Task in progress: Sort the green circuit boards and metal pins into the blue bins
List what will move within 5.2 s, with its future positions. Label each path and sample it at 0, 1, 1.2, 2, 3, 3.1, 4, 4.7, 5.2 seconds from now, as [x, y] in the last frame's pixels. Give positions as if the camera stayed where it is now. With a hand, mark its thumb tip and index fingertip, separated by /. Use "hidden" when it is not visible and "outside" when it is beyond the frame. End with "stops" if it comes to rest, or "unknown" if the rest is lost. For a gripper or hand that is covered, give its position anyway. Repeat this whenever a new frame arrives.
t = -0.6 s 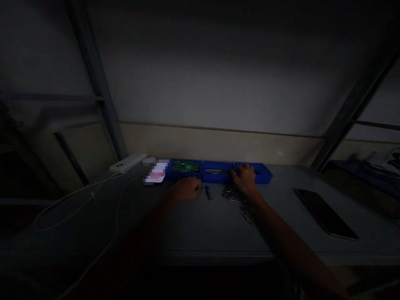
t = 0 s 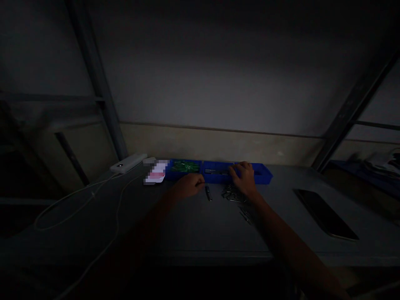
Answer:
long metal pin: [208, 193] [208, 193] [208, 193] [208, 193] [208, 193] [208, 193] [207, 191] [211, 179] [211, 179]
right hand: [229, 169]/[229, 168] [223, 172]/[225, 177] [223, 172]/[224, 178] [221, 172]/[223, 180] [223, 172]/[222, 174] [226, 171]/[226, 173] [219, 174]/[218, 174] [212, 177]/[211, 180] [213, 179]/[213, 178]

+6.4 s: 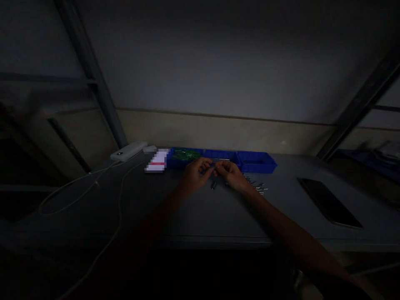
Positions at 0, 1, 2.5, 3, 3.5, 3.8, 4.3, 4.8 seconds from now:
long metal pin: [213, 167] [213, 166] [216, 160] [218, 160] hidden hidden hidden hidden
long metal pin: [214, 184] [214, 184] [215, 176] [214, 172] [214, 169] stops
left hand: [211, 169]/[212, 163] [210, 172]/[211, 165] [214, 178]/[213, 178] [212, 168]/[210, 178] [210, 172]/[211, 169] stops
right hand: [215, 165]/[214, 170] [216, 165]/[217, 166] [225, 169]/[219, 160] [215, 176]/[212, 173] [214, 172]/[211, 172] [216, 173]/[211, 169] [216, 171]/[213, 171] [217, 170]/[213, 173]

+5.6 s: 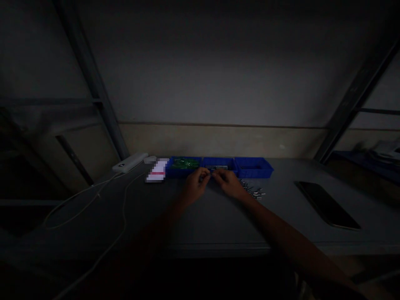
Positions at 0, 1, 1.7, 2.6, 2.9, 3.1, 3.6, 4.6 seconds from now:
long metal pin: hidden hidden [216, 190] [215, 178] [215, 175] stops
left hand: [209, 176]/[210, 173] [207, 174]/[208, 181] [219, 192]/[219, 191] [213, 174]/[213, 184] [213, 174]/[215, 179] [216, 179]/[215, 176] [217, 178]/[216, 180] [217, 179]/[214, 176]
right hand: [213, 174]/[211, 178] [212, 178]/[210, 176] [231, 165]/[230, 165] [216, 180]/[215, 177] [217, 177]/[218, 180] stops

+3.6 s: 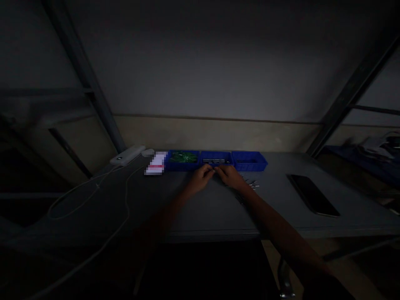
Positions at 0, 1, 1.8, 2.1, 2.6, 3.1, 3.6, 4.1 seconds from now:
long metal pin: [214, 169] [213, 168] [212, 167] [213, 166] [212, 166] [209, 163] [209, 165] [211, 168]
left hand: [214, 171]/[213, 173] [214, 172]/[211, 169] [209, 166]/[211, 166] [211, 167]/[212, 166] [209, 164]/[211, 167] [207, 164]/[208, 164] [207, 164]/[207, 167] [209, 165]/[207, 172]
right hand: [214, 168]/[217, 176] [214, 168]/[214, 174] [213, 168]/[216, 176] [214, 167]/[214, 170] [215, 166]/[215, 170] [227, 156]/[223, 162] [232, 154]/[230, 163] [217, 166]/[216, 163]

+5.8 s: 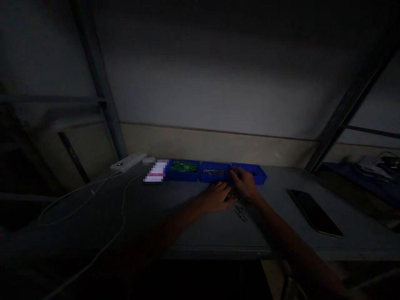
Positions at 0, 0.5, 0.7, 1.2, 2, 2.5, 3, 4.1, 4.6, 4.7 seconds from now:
pile of small metal pins: [236, 198] [230, 197] [225, 195] [211, 190] [215, 198] stops
left hand: [235, 200]/[233, 188] [230, 201]/[236, 193] [224, 193]/[230, 191] [209, 186]/[214, 188] [212, 187]/[215, 188] [200, 185]/[205, 186] [199, 188]/[200, 190] [205, 177]/[204, 182] [199, 189]/[199, 191] [199, 188]/[199, 191]
right hand: [230, 171]/[229, 170] [232, 211]/[231, 184] [222, 205]/[223, 184] [210, 192]/[210, 185] [218, 181]/[219, 189] [208, 185]/[207, 188] [209, 190]/[207, 189] [213, 179]/[213, 184] [248, 169]/[248, 172] [243, 168]/[244, 171]

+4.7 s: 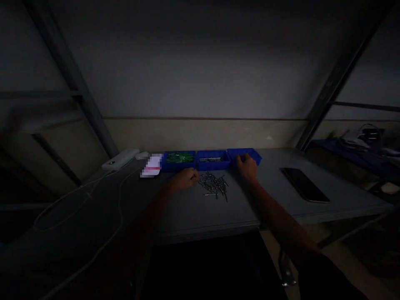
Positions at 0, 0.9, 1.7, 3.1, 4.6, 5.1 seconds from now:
left hand: [197, 178]/[198, 181] [205, 169]/[205, 168] [200, 175]/[200, 173] [201, 169]/[204, 169] [204, 179]/[205, 178] [203, 179]/[203, 180]
right hand: [238, 155]/[239, 158] [209, 170]/[210, 176] [235, 153]/[234, 157] [219, 161]/[218, 165] unknown

